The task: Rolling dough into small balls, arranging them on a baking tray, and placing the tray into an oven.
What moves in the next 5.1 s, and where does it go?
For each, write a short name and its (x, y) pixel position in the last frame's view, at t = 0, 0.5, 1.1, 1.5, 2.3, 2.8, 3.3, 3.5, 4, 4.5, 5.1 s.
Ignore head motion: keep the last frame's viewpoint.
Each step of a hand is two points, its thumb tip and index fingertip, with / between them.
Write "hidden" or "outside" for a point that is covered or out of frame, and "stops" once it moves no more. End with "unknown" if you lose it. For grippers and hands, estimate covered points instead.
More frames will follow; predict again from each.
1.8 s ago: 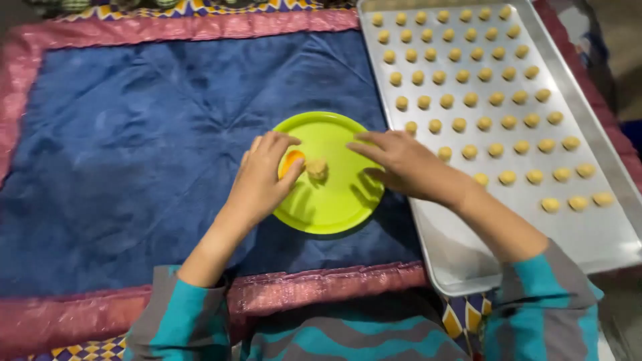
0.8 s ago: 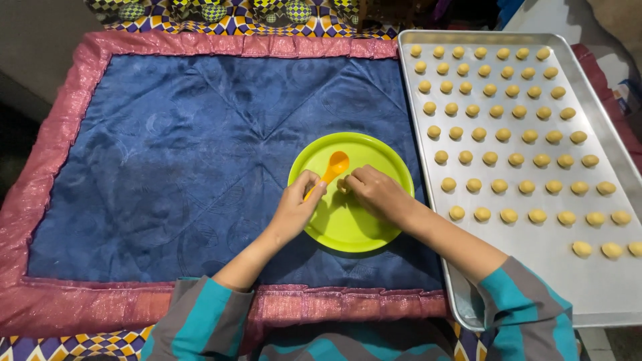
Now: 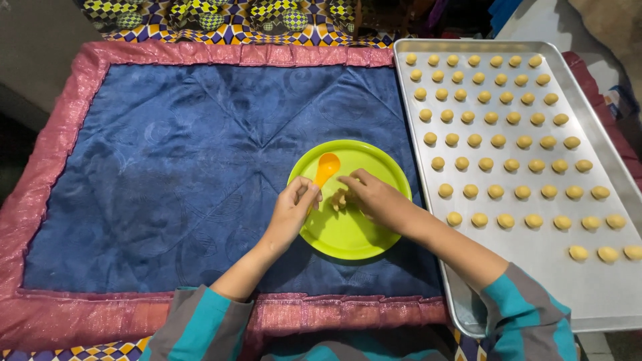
orange plastic measuring spoon: (321, 178) (323, 178) (322, 176) (320, 176) (310, 173) (311, 173) (312, 175) (311, 176) (312, 177) (320, 182) (334, 190)
small piece of yellow dough: (341, 199) (339, 201) (348, 192) (355, 184) (371, 165) (382, 160) (386, 161) (387, 158) (379, 164) (381, 166) (363, 173)
left hand: (315, 183)/(318, 193) (316, 185)/(318, 194) (315, 184)/(318, 192) (313, 183)/(317, 191) (307, 177)/(310, 184) (308, 179)/(312, 185) (308, 179)/(313, 186) (309, 180)/(313, 187) (308, 181)/(312, 188) (315, 185)/(317, 193) (328, 196)/(332, 196)
right hand: (348, 196)/(340, 182) (349, 200)/(341, 193) (357, 192)/(346, 183) (342, 195)/(336, 194) (378, 173)/(358, 152) (378, 164)/(366, 150) (377, 180)/(368, 138) (384, 167)/(369, 146) (381, 183)/(362, 143) (375, 181)/(362, 147) (365, 184)/(350, 157)

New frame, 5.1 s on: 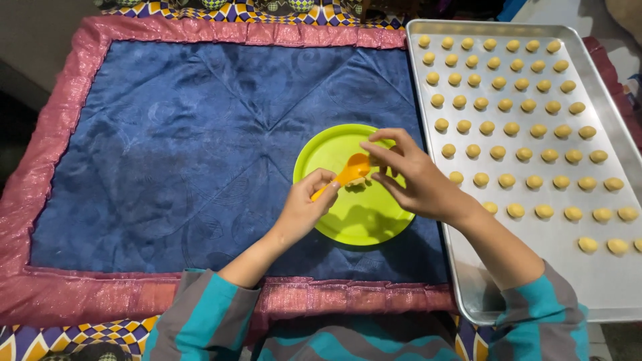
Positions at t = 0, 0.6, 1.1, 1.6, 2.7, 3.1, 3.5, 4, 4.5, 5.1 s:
orange plastic measuring spoon: (342, 178) (349, 189) (352, 197) (353, 190) (347, 189) (349, 194) (349, 195) (323, 172) stops
small piece of yellow dough: (374, 160) (369, 173) (376, 178) (374, 178) (367, 174) (370, 178) (370, 181) (382, 166) (395, 150) (390, 145)
left hand: (335, 183)/(339, 183) (345, 193)/(346, 189) (348, 200)/(349, 196) (346, 196)/(349, 193) (344, 193)/(343, 191) (346, 199)/(345, 197) (349, 201)/(348, 196) (319, 178)/(316, 177) (321, 182)/(318, 182) (316, 178)/(307, 179)
right hand: (375, 172)/(361, 143) (364, 179)/(371, 165) (367, 185)/(357, 180) (377, 178)/(359, 158) (361, 181)/(356, 160) (362, 181)/(358, 167) (366, 172)/(358, 164) (383, 161)/(375, 149) (385, 157)/(377, 146) (387, 161)/(379, 135)

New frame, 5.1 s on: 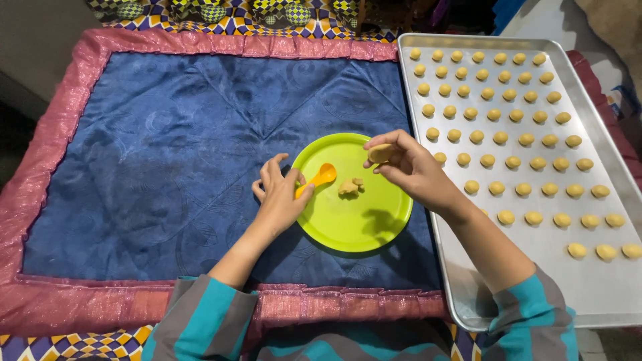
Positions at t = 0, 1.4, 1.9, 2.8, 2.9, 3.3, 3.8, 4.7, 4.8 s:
left hand: (311, 186)/(302, 187) (351, 131)/(403, 121) (375, 160)/(408, 141) (390, 164)/(434, 153) (411, 185)/(446, 172) (413, 169)/(449, 172) (394, 166)/(417, 159) (378, 146)/(421, 139) (400, 158)/(449, 168)
right hand: (379, 169)/(371, 144) (340, 253)/(329, 175) (354, 282)/(320, 209) (366, 281)/(323, 215) (378, 228)/(353, 161) (379, 234)/(350, 169) (376, 223)/(352, 164) (356, 272)/(325, 206) (364, 300)/(314, 238)

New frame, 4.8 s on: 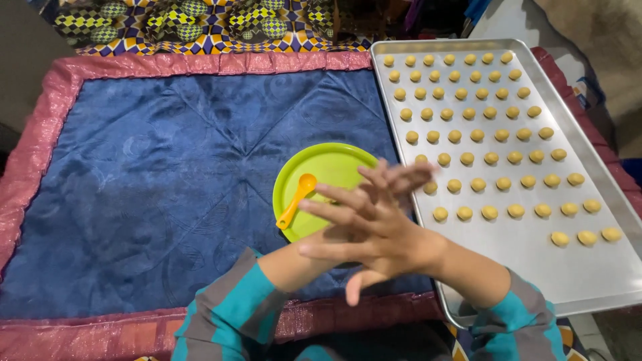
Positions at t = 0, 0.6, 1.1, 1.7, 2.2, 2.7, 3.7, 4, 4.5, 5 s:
left hand: (377, 162)/(425, 168) (395, 175)/(423, 162) (369, 161)/(400, 136) (392, 185)/(429, 173) (382, 164)/(418, 156) (364, 180)/(411, 156) (400, 180)/(432, 173) (345, 235)/(429, 177) (397, 173)/(434, 172) (367, 167)/(394, 157)
right hand: (350, 308)/(296, 251) (364, 238)/(336, 168) (355, 273)/(325, 200) (357, 250)/(323, 184) (347, 256)/(317, 185) (350, 293)/(302, 233) (364, 246)/(330, 181) (357, 293)/(306, 235) (363, 239)/(333, 170) (363, 232)/(333, 171)

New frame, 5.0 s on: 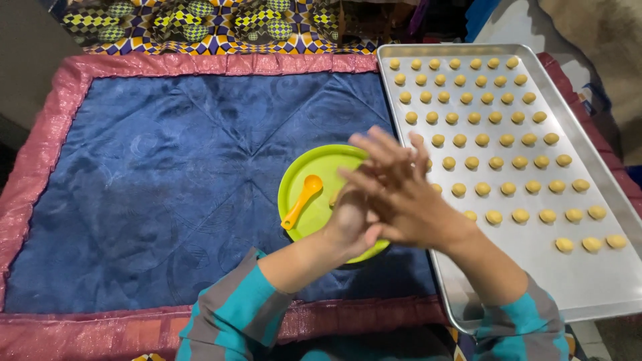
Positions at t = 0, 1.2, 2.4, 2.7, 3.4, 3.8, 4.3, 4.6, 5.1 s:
small piece of yellow dough: hidden hidden hidden (400, 163) (393, 167) (391, 170) (388, 177) (389, 175) (389, 172)
left hand: (370, 168)/(398, 160) (370, 221)/(399, 146) (384, 152)/(409, 126) (392, 166)/(410, 133) (402, 186)/(411, 135) (397, 182)/(411, 147) (395, 191)/(413, 153) (394, 183)/(409, 157) (396, 184)/(410, 154)
right hand: (366, 233)/(337, 172) (358, 276)/(319, 205) (377, 180)/(377, 158) (389, 172)/(402, 149) (389, 166)/(399, 162) (386, 172)/(398, 168) (385, 174)/(393, 174) (376, 178)/(392, 168) (385, 169)/(396, 165)

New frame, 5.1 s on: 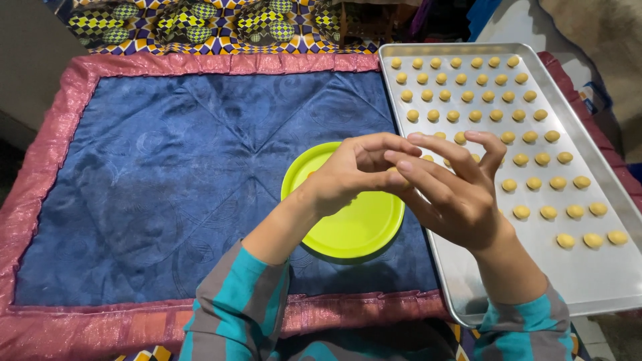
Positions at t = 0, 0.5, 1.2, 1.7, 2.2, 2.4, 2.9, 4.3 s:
small piece of yellow dough: (393, 170) (392, 170) (400, 178) (403, 177) (397, 174) (402, 177) (402, 178) (617, 210)
left hand: (400, 183)/(414, 154) (397, 183)/(411, 154) (393, 171)/(418, 152) (394, 170)/(415, 151) (389, 162)/(419, 144) (396, 169)/(416, 159) (396, 172)/(411, 154) (449, 219)/(469, 213)
right hand: (389, 168)/(399, 163) (389, 170)/(395, 164) (391, 170)/(396, 165) (393, 166)/(400, 164) (389, 167)/(396, 164) (383, 177)/(395, 161) (383, 175)/(394, 157) (617, 220)/(622, 195)

